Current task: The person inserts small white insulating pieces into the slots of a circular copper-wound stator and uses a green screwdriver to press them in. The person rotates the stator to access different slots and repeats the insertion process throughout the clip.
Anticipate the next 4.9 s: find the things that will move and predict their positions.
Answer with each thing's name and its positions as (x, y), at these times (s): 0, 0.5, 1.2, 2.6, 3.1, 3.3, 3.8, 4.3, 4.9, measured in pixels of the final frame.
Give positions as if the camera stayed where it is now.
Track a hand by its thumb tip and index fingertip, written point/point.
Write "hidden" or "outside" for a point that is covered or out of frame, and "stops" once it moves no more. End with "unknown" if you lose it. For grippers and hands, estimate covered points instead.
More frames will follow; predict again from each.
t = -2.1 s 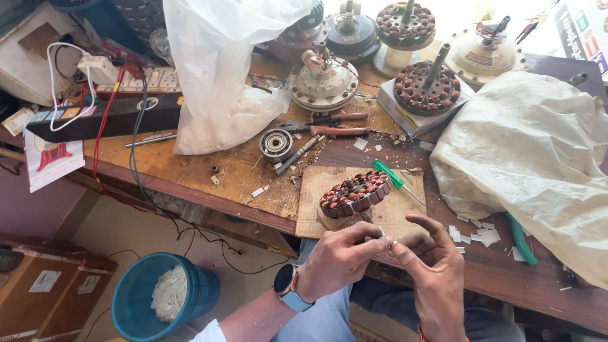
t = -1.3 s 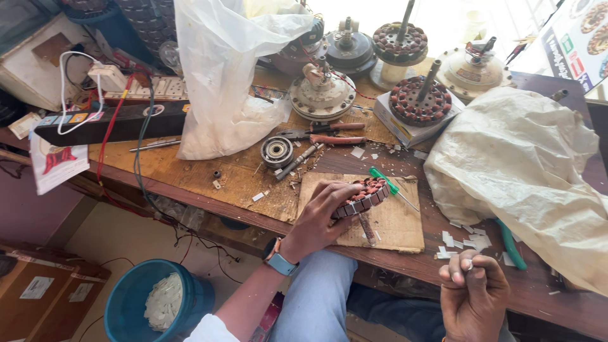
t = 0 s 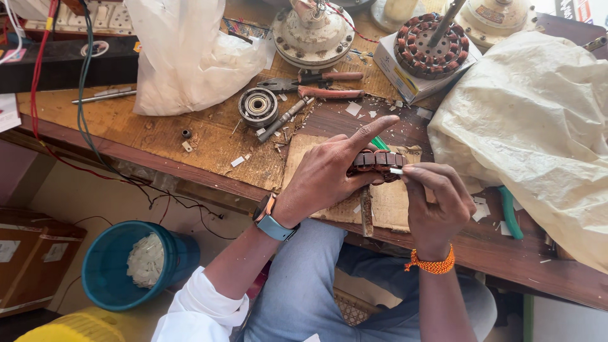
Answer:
copper-wound stator with shaft: (371, 162) (367, 170) (356, 157) (375, 158) (340, 151) (328, 165) (295, 222) (299, 213) (344, 205)
small white insulating piece: (396, 171) (384, 174) (364, 162) (379, 163) (328, 158) (313, 176) (277, 241) (294, 246) (348, 235)
left hand: (384, 183)/(391, 111) (373, 186)/(390, 119) (357, 169)/(368, 142) (377, 170)/(377, 143) (330, 164)/(334, 142) (317, 181)/(321, 155) (271, 249)/(289, 213) (295, 252)/(289, 217) (349, 229)/(342, 205)
right hand: (404, 169)/(411, 167) (396, 173)/(394, 166) (375, 168)/(373, 157) (388, 175)/(385, 162) (339, 169)/(333, 157) (327, 183)/(315, 173) (280, 240)/(289, 210) (290, 247)/(304, 218) (347, 229)/(359, 209)

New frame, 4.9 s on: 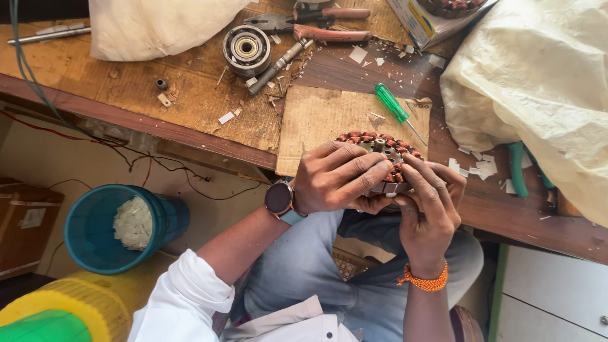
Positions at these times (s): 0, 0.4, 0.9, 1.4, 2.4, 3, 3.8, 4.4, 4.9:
copper-wound stator with shaft: (381, 161) (409, 157) (421, 161) (423, 162) (426, 194) (425, 167) (401, 154) (401, 160) (402, 150)
green screwdriver: (398, 110) (398, 110) (398, 110) (398, 110) (426, 128) (509, 223) (464, 227) (486, 236) (491, 194)
left hand: (393, 187)/(389, 162) (417, 181)/(416, 161) (434, 193)/(435, 166) (438, 194)/(437, 168) (421, 221)/(437, 192) (433, 197)/(443, 171) (408, 187)/(422, 156) (416, 199)/(433, 166) (420, 189)/(437, 159)
right hand: (389, 188)/(404, 166) (414, 185)/(428, 165) (430, 188)/(445, 171) (441, 181)/(455, 158) (431, 141)/(429, 107) (466, 211)/(487, 202) (428, 203)/(445, 199) (450, 208)/(468, 208) (445, 179)/(466, 173)

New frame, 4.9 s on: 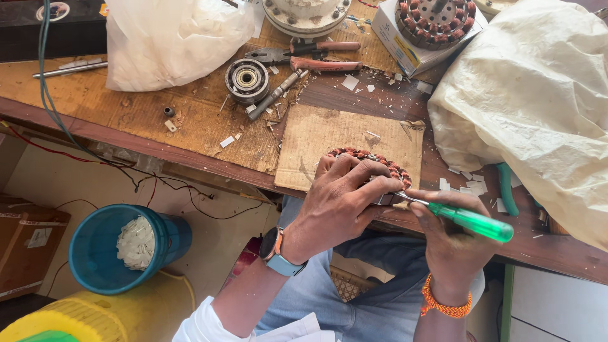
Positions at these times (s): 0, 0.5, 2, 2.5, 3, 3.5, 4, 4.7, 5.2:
copper-wound stator with shaft: (371, 173) (365, 176) (381, 185) (370, 184) (363, 178) (379, 193) (376, 191) (405, 171) (393, 177)
green screwdriver: (456, 216) (444, 208) (437, 256) (460, 226) (473, 222) (508, 245) (473, 208) (492, 208) (481, 222)
left hand: (390, 211)/(402, 181) (386, 210)/(396, 180) (396, 214)/(392, 192) (383, 215)/(380, 193) (360, 208)/(371, 183) (361, 208)/(376, 194) (359, 203)/(371, 190) (399, 185)/(416, 162) (385, 197)/(411, 165)
right hand: (415, 200)/(434, 195) (401, 197)/(420, 191) (410, 236)/(424, 232) (428, 212)/(442, 207) (441, 208)/(453, 204) (487, 238)/(486, 229) (444, 204)/(453, 194) (477, 200)/(481, 195) (462, 215)/(466, 205)

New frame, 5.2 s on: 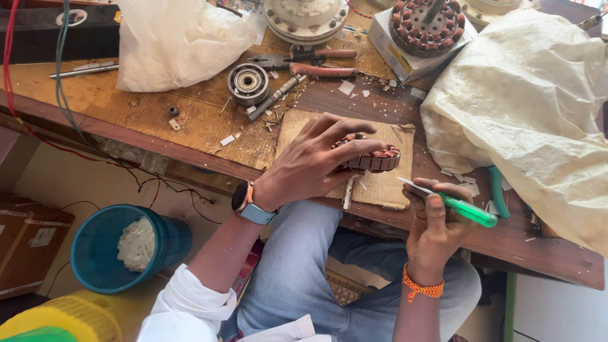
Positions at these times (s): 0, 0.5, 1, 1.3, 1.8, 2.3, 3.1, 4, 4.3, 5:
copper-wound stator with shaft: (366, 157) (358, 155) (361, 144) (347, 152) (347, 145) (347, 145) (347, 145) (347, 145) (347, 145) (361, 147)
green screwdriver: (452, 203) (430, 195) (399, 210) (438, 182) (417, 128) stops
small white insulating piece: hidden hidden hidden hidden (423, 201) (401, 228) (373, 219) (369, 218) (400, 179) (385, 163)
left hand: (358, 176)/(379, 141) (355, 180)/(376, 143) (357, 159)/(383, 129) (356, 186)/(364, 132) (309, 154)/(309, 138) (364, 235)/(372, 212) (364, 219)/(365, 215) (360, 222)/(367, 217) (366, 197)/(371, 183) (368, 171)/(375, 130)
right hand: (432, 194)/(437, 186) (403, 184)/(412, 175) (380, 181)/(392, 178) (422, 175)/(424, 168) (427, 204)/(430, 193) (406, 231)/(408, 223) (372, 214)/(379, 215) (374, 216)/(384, 213) (401, 176)/(410, 177) (386, 161)/(394, 163)

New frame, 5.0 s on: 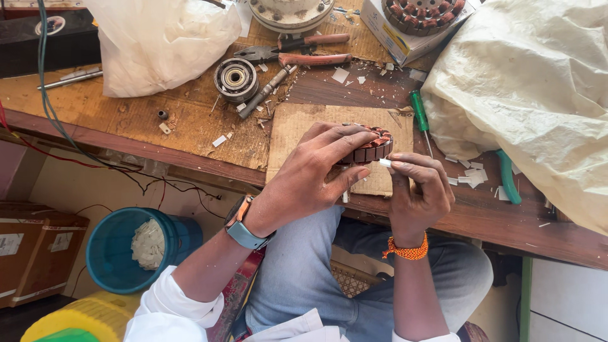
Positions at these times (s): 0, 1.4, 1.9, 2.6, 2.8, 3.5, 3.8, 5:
copper-wound stator with shaft: (359, 146) (344, 139) (355, 133) (360, 142) (363, 143) (369, 145) (358, 155) (362, 144)
small white insulating piece: (386, 162) (359, 159) (360, 156) (367, 160) (368, 161) (371, 163) (360, 175) (371, 164)
left hand: (366, 174)/(372, 131) (344, 165)/(338, 136) (346, 160)/(347, 129) (358, 163)/(356, 137) (360, 165)/(359, 139) (362, 174)/(371, 142) (355, 189)/(363, 148) (368, 166)/(359, 136)
right hand: (387, 160)/(395, 163) (360, 157)/(369, 161) (363, 155)/(371, 157) (368, 161)/(370, 164) (368, 161)/(367, 164) (372, 165)/(377, 164) (360, 176)/(377, 146) (376, 156)/(394, 113)

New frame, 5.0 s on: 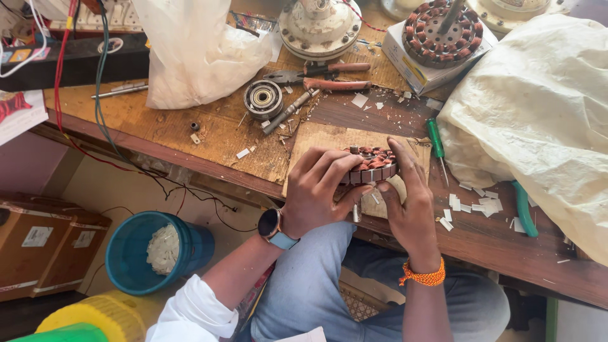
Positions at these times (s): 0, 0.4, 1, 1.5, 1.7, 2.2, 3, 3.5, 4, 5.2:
copper-wound stator with shaft: (365, 165) (374, 155) (367, 160) (336, 163) (337, 164) (337, 164) (337, 164) (337, 164) (337, 164) (341, 169)
small white insulating piece: hidden hidden hidden hidden (437, 200) (402, 243) (367, 250) (358, 265) (346, 263) (358, 185)
left hand: (368, 186)/(360, 157) (380, 171)/(369, 144) (370, 184)/(371, 148) (324, 185)/(318, 140) (315, 188)/(306, 143) (341, 256)/(351, 232) (355, 261)/(360, 243) (349, 271)/(350, 255) (339, 269)/(339, 260) (341, 193)/(350, 141)
right hand: (377, 177)/(395, 138) (405, 170)/(402, 135) (428, 171)/(420, 153) (460, 214)/(465, 204) (434, 204)/(441, 189) (399, 241)/(403, 232) (374, 252)/(379, 244) (368, 267)/(370, 264) (354, 266)/(355, 264) (367, 184)/(367, 187)

